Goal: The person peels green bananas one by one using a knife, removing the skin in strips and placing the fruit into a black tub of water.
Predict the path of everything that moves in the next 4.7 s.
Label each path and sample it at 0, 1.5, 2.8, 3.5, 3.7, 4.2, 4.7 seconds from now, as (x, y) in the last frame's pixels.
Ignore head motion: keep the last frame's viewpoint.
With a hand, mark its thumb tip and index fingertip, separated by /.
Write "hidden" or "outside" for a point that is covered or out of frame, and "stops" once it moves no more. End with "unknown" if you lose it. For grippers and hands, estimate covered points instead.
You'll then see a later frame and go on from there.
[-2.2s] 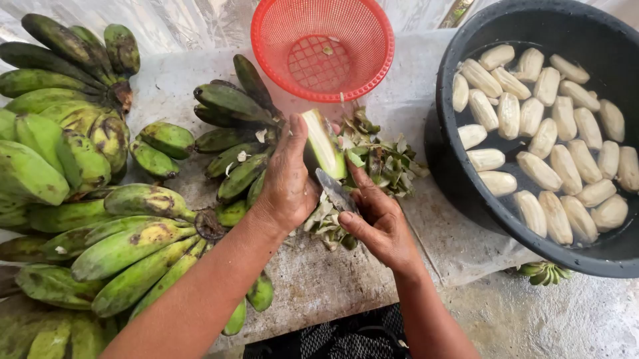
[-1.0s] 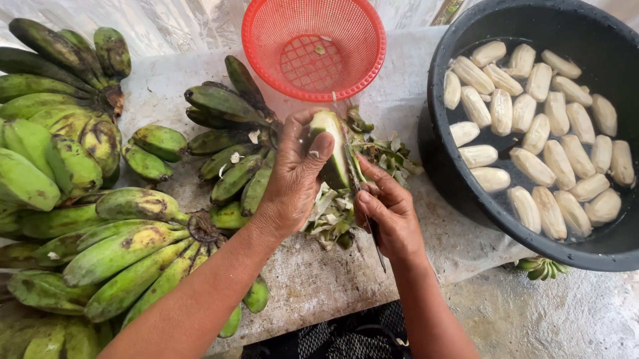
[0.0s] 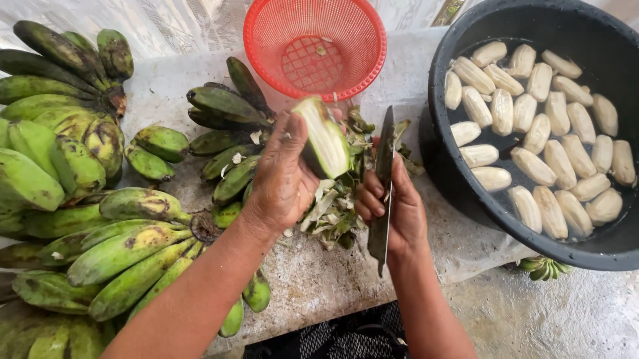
green banana with trimmed ends: (321, 138) (307, 128) (324, 145) (337, 154) (349, 158) stops
knife with dark metal blade: (383, 189) (395, 193) (366, 205) (395, 196) (375, 197) (379, 199) (374, 194)
left hand: (291, 121)/(318, 106) (269, 102)/(307, 95) (313, 125)/(322, 114) (333, 144)/(341, 126) (351, 161)/(355, 134) (357, 162)/(355, 137) (358, 166)/(355, 139)
right hand: (404, 163)/(378, 142) (409, 163)/(377, 150) (383, 180)/(350, 191) (392, 180)/(389, 146) (372, 192)/(374, 145) (378, 190)/(370, 145) (372, 185)/(371, 146)

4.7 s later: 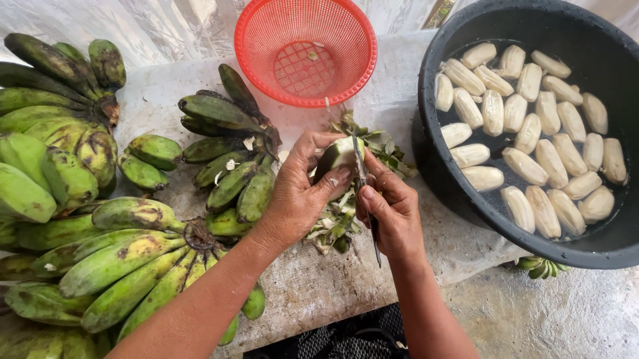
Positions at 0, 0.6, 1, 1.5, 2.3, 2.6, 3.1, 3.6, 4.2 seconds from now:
green banana with trimmed ends: (338, 160) (344, 163) (335, 160) (333, 160) (321, 156) (307, 149) (312, 153) (317, 153) (318, 149)
knife with dark metal blade: (366, 198) (384, 195) (370, 209) (362, 208) (389, 201) (366, 220) (333, 197) (357, 217) (346, 206)
left hand: (349, 171)/(345, 145) (355, 175)/(354, 146) (332, 155)/(326, 135) (336, 157)/(329, 138) (305, 132)/(325, 124) (297, 126)/(309, 120) (300, 134)/(316, 133) (307, 141)/(312, 124) (310, 140)/(312, 121)
right hand: (364, 190)/(363, 151) (397, 167)/(374, 184) (379, 190)/(354, 162) (368, 193)/(354, 164) (402, 180)/(367, 166) (355, 202)/(349, 163) (331, 213)/(337, 167) (371, 193)/(337, 204) (344, 209)/(347, 160)

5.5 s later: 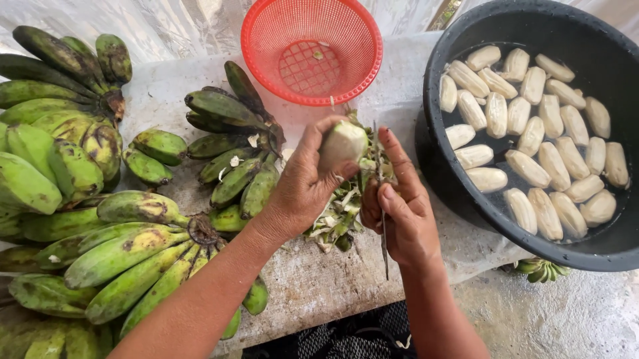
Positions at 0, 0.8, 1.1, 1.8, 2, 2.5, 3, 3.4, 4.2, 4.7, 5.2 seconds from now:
green banana with trimmed ends: (341, 148) (356, 172) (354, 178) (319, 139) (319, 143) (314, 143) (324, 150) (316, 147) (316, 149) (323, 144) (316, 141)
knife with dark metal blade: (381, 198) (396, 192) (401, 194) (344, 196) (344, 196) (348, 194) (372, 201) (380, 193) (348, 202) (355, 202) (340, 209)
left hand: (359, 166)/(347, 123) (372, 190)/(371, 145) (359, 180)/(379, 149) (305, 124)/(317, 112) (298, 122)/(316, 115) (311, 132)/(310, 117) (300, 121)/(327, 115) (288, 118)/(320, 117) (294, 126)/(313, 119) (306, 127)/(329, 111) (309, 139)/(314, 104)
right hand: (385, 191)/(383, 136) (411, 174)/(379, 183) (420, 177)/(385, 191) (339, 199)/(351, 142) (338, 198)/(349, 143) (347, 182)/(342, 151) (383, 183)/(366, 174) (372, 181)/(371, 152) (342, 201)/(342, 169) (348, 203)/(350, 160) (345, 195)/(339, 156)

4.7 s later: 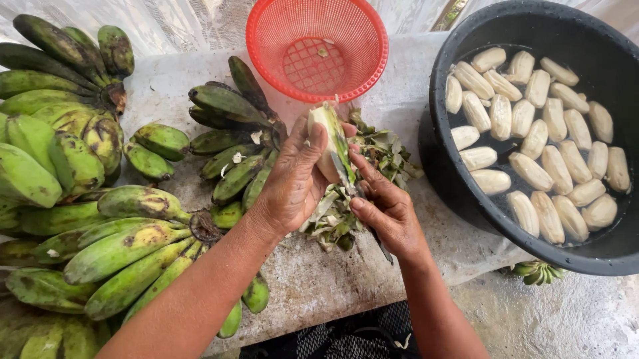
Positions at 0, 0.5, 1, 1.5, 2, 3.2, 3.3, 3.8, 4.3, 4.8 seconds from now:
green banana with trimmed ends: (329, 143) (322, 139) (327, 139) (336, 159) (326, 149) (322, 142) (321, 141) (329, 142) (345, 148) (343, 147)
knife with dark metal blade: (358, 201) (344, 208) (353, 203) (412, 191) (340, 202) (356, 210) (358, 209) (351, 207) (385, 205) (365, 199)
left hand: (312, 125)/(335, 110) (315, 137)/(321, 102) (322, 138)/(319, 98) (321, 136)/(345, 132) (306, 130)/(326, 125) (302, 128)/(311, 107) (307, 129)/(317, 110) (335, 147)/(331, 113) (337, 139)/(350, 114) (361, 160)/(353, 120)
right hand: (351, 202)/(354, 159) (350, 194)/(343, 155) (371, 177)/(350, 187) (426, 168)/(421, 145) (338, 222)/(352, 164) (365, 202)/(349, 173) (353, 201)/(353, 162) (353, 190)/(346, 168) (394, 189)/(370, 179) (363, 189)/(365, 153)

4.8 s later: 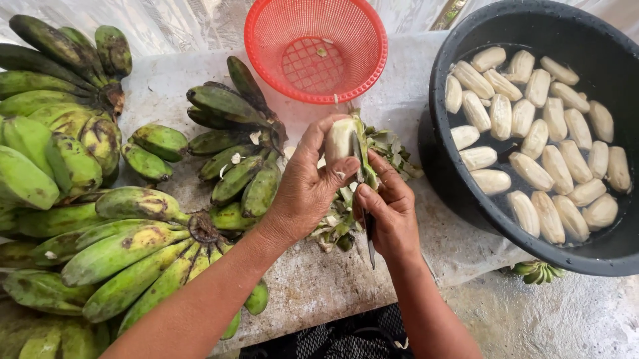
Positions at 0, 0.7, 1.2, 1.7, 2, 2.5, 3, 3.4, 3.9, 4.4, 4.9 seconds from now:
green banana with trimmed ends: (341, 148) (341, 169) (334, 173) (353, 188) (343, 180) (334, 153) (332, 151) (339, 153) (340, 149) (347, 151) (344, 168)
knife with dark metal blade: (364, 199) (388, 208) (392, 212) (385, 198) (377, 198) (356, 206) (356, 196) (374, 207) (372, 207) (371, 209) (403, 193)
left hand: (360, 161)/(352, 120) (341, 156)/(356, 142) (342, 164)/(351, 146) (362, 195)/(369, 164) (353, 198)/(353, 169) (321, 138)/(335, 132) (324, 140)/(326, 129) (336, 148)/(333, 127) (331, 148)/(334, 125) (340, 152)/(340, 123) (347, 161)/(358, 142)
right hand: (362, 189)/(364, 153) (394, 190)/(377, 172) (385, 195)/(394, 150) (388, 179)/(374, 153) (370, 196)/(370, 160) (349, 224)/(367, 164) (349, 213)/(360, 166) (380, 192)/(363, 166) (366, 204)/(363, 162) (383, 196)/(375, 177) (419, 180)/(407, 148)

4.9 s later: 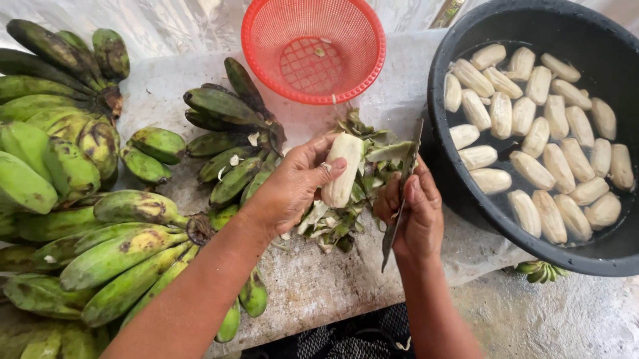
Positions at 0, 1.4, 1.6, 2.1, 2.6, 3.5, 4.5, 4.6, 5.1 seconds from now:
green banana with trimmed ends: (341, 170) (337, 189) (338, 195) (339, 186) (338, 182) (328, 161) (320, 159) stops
knife with dark metal blade: (401, 193) (364, 196) (380, 190) (356, 204) (381, 211) (391, 204) (346, 205) (370, 181) (320, 210)
left hand: (344, 162)/(356, 143) (332, 164)/(353, 172) (340, 172)/(360, 176) (337, 165)/(354, 160) (333, 158)/(355, 156) (315, 135)/(344, 140) (310, 140)/(329, 131) (323, 144)/(341, 133) (320, 145)/(335, 134)
right hand: (416, 181)/(405, 148) (361, 215)/(366, 158) (375, 195)/(376, 161) (356, 224)/(374, 156) (376, 211)/(389, 155) (398, 187)/(369, 167) (345, 205)/(336, 204) (365, 172)/(358, 183) (323, 220)/(335, 220)

